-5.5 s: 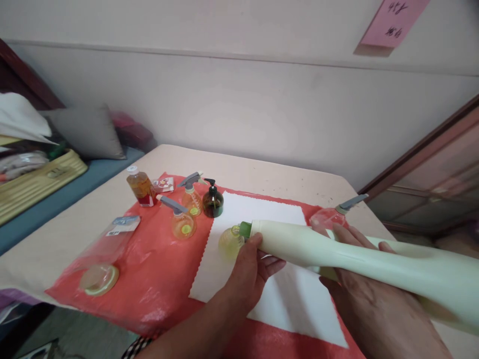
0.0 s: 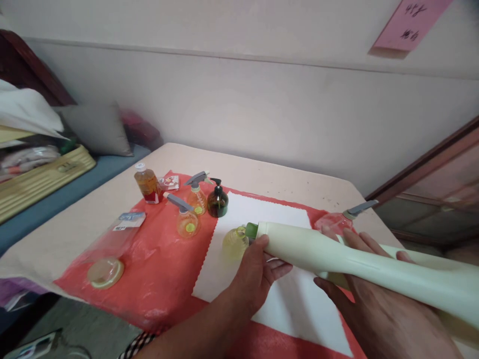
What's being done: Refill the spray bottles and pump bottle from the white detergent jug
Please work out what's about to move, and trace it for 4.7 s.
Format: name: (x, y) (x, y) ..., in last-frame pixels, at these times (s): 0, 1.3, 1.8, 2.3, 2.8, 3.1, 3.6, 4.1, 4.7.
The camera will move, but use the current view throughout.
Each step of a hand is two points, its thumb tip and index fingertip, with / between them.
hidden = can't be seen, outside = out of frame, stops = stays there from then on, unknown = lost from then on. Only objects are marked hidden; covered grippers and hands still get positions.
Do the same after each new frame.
white detergent jug: (359, 266) (363, 268) (339, 238) (324, 220) (307, 220) (313, 216) stops
yellow translucent spray bottle: (234, 244) (234, 244) (234, 244) (234, 244) (237, 241) (240, 240) (236, 230) (262, 239) (276, 255)
grey trigger spray head: hidden hidden (252, 238) (252, 238) (252, 238) (252, 238) (255, 232) outside (345, 228)
left hand: (265, 234)/(275, 235) (266, 234)/(276, 236) (293, 254)/(287, 242) (246, 214)/(242, 211) (241, 256)/(236, 225) (243, 258)/(238, 235) (241, 237)/(233, 225) (268, 253)/(262, 235) (279, 271)/(278, 241)

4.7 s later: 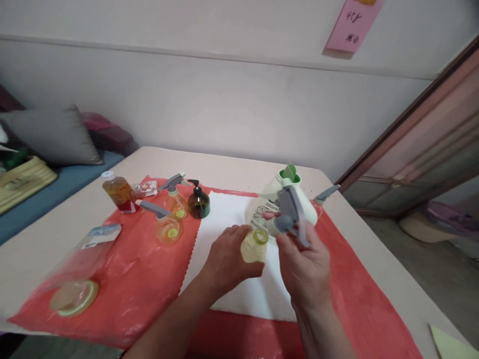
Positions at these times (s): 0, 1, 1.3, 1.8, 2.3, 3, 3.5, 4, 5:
yellow translucent spray bottle: (254, 247) (247, 244) (250, 248) (254, 265) (275, 261) (292, 252) (286, 246) (281, 248) hidden
grey trigger spray head: (293, 214) (262, 217) (261, 219) (265, 214) (333, 218) (373, 214) (362, 209) (357, 202) hidden
left hand: (257, 263)/(255, 234) (254, 252)/(246, 235) (260, 258)/(253, 232) (262, 271)/(251, 222) (275, 265)/(276, 237) (255, 233)/(276, 242) (291, 279)/(260, 233) (278, 248)/(265, 233) (262, 238)/(251, 234)
right hand: (277, 232)/(278, 216) (247, 230)/(252, 221) (245, 230)/(246, 221) (252, 228)/(251, 222) (300, 233)/(296, 221) (349, 220)/(332, 218) (347, 216)/(328, 213) (340, 215)/(316, 209) unknown

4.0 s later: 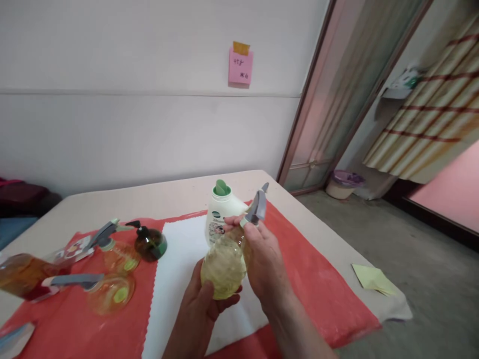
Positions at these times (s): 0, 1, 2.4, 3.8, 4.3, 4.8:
yellow translucent spray bottle: (225, 264) hidden (257, 233) stops
grey trigger spray head: (257, 206) hidden (269, 211) stops
yellow translucent spray bottle: (112, 292) (112, 292) (112, 292) (186, 287) (205, 265) (200, 274)
grey trigger spray head: (77, 281) (77, 281) hidden (158, 260) (31, 289) (170, 258)
left hand: (215, 270)/(214, 253) (208, 262)/(203, 260) (97, 274)/(97, 277) (177, 258)/(181, 254) (76, 264)/(94, 264) (172, 268)/(174, 258)

